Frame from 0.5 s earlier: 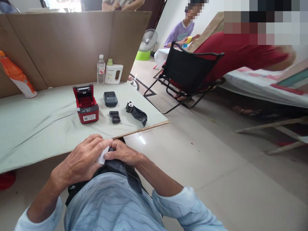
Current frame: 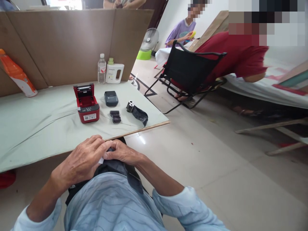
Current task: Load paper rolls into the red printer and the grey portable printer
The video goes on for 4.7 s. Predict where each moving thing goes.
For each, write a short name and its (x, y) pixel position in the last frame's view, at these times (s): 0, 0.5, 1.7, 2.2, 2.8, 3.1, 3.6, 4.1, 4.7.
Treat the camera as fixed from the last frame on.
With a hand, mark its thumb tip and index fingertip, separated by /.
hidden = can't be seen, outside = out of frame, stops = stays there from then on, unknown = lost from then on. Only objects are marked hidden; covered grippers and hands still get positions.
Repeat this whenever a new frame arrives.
white paper roll with dark tail: (102, 159) (103, 153) (102, 157) (104, 153) (105, 154) (105, 154) (104, 158) (105, 148) (106, 152)
left hand: (101, 157)/(117, 144) (103, 162)/(114, 140) (100, 155)/(117, 143) (102, 158)/(114, 143) (104, 163)/(112, 141) (103, 158)/(118, 146) (100, 155)/(112, 153) (107, 163)/(106, 135) (106, 166)/(109, 140)
right hand: (103, 159)/(101, 156) (104, 156)/(101, 155) (103, 155)/(101, 154) (106, 155)/(102, 155) (105, 156)/(103, 157) (106, 156)/(103, 156) (105, 155)/(101, 154) (109, 149)/(101, 152) (110, 155)/(101, 156)

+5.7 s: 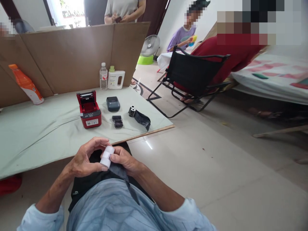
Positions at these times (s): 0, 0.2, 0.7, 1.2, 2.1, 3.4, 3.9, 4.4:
white paper roll with dark tail: (107, 157) (108, 159) (106, 155) (105, 155) (107, 156) (126, 123) (116, 111) (94, 107)
left hand: (108, 172)/(108, 143) (109, 173)/(111, 147) (105, 164)/(112, 147) (107, 164)/(114, 148) (109, 164)/(117, 148) (88, 126)/(87, 118) (87, 122)/(87, 115) (88, 112)/(89, 104)
right hand: (110, 157)/(103, 160) (110, 159)/(105, 162) (109, 155)/(103, 158) (109, 154)/(101, 156) (110, 156)/(103, 156) (124, 124)/(122, 126) (114, 112)/(113, 114) (95, 110)/(94, 111)

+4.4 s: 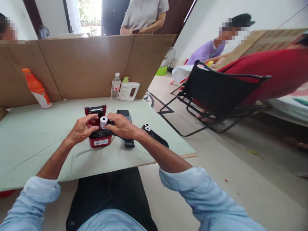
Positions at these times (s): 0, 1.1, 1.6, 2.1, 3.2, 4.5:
white paper roll with dark tail: (104, 122) (98, 126) (98, 125) (97, 123) (100, 132) hidden
left hand: (97, 127)/(99, 117) (96, 128)/(96, 125) (96, 128)/(95, 126) (94, 124)/(95, 122) (99, 127)/(101, 127) (92, 142)/(92, 126)
right hand: (105, 126)/(103, 126) (112, 127)/(109, 127) (107, 123)/(104, 123) (109, 122)/(108, 124) (99, 139)/(103, 133) (101, 142)/(101, 133)

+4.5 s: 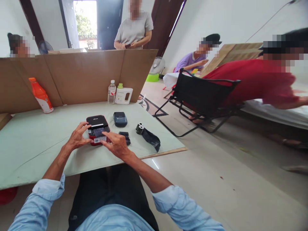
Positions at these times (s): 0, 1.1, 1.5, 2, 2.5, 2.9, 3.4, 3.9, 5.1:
red printer: (98, 130) (79, 121) (67, 128) stops
grey portable printer: (120, 119) (120, 119) (120, 119) (120, 119) (120, 119) (120, 119) (120, 119) (119, 117) (100, 130)
left hand: (93, 140)/(92, 126) (76, 134)/(72, 119) (63, 138)/(56, 126) (87, 158)/(86, 149) (113, 163)/(117, 148) (113, 165)/(118, 151) (125, 167)/(134, 160) (119, 124)/(116, 118) (93, 135)/(95, 125)
right hand: (101, 140)/(100, 132) (83, 132)/(84, 116) (74, 139)/(74, 124) (161, 135)/(164, 131) (179, 138)/(175, 143) (182, 138)/(178, 144) (171, 126)/(169, 126) (119, 115)/(122, 117) (102, 139)/(104, 126)

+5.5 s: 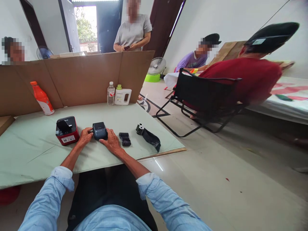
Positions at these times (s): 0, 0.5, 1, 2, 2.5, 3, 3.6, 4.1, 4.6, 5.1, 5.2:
left hand: (92, 134)/(95, 129) (93, 131)/(95, 129) (93, 129)/(94, 130) (94, 129)/(95, 122) (93, 130)/(94, 123) (94, 128)/(93, 122) (94, 121)/(92, 124) (93, 127)/(95, 121) (95, 116)/(91, 119) (98, 125)/(96, 121) (97, 124)/(96, 121)

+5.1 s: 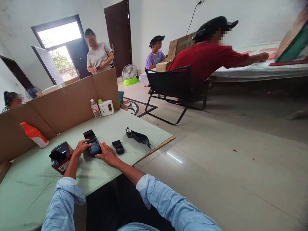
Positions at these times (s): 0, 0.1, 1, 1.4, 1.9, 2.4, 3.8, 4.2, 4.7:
black paper roll: (118, 147) (118, 147) (118, 147) (114, 144) (116, 144) (117, 142) (110, 146) (100, 153) (94, 151)
thin, nearly used-up paper roll: hidden hidden hidden (92, 142) (89, 139) (89, 134) (115, 139) stops
left hand: (93, 144)/(91, 141) (92, 144)/(90, 141) (87, 143)/(89, 143) (87, 142)/(89, 141) (85, 137)/(87, 136) (85, 132)/(88, 131) (108, 148)/(109, 144) (98, 152)/(100, 148) (93, 151)/(93, 146)
right hand: (96, 156)/(97, 148) (96, 156)/(98, 148) (97, 156)/(98, 146) (111, 146)/(112, 140) (116, 147)/(117, 144) (116, 146)/(116, 143) (108, 149)/(108, 140) (100, 154)/(101, 147) (94, 149)/(97, 147)

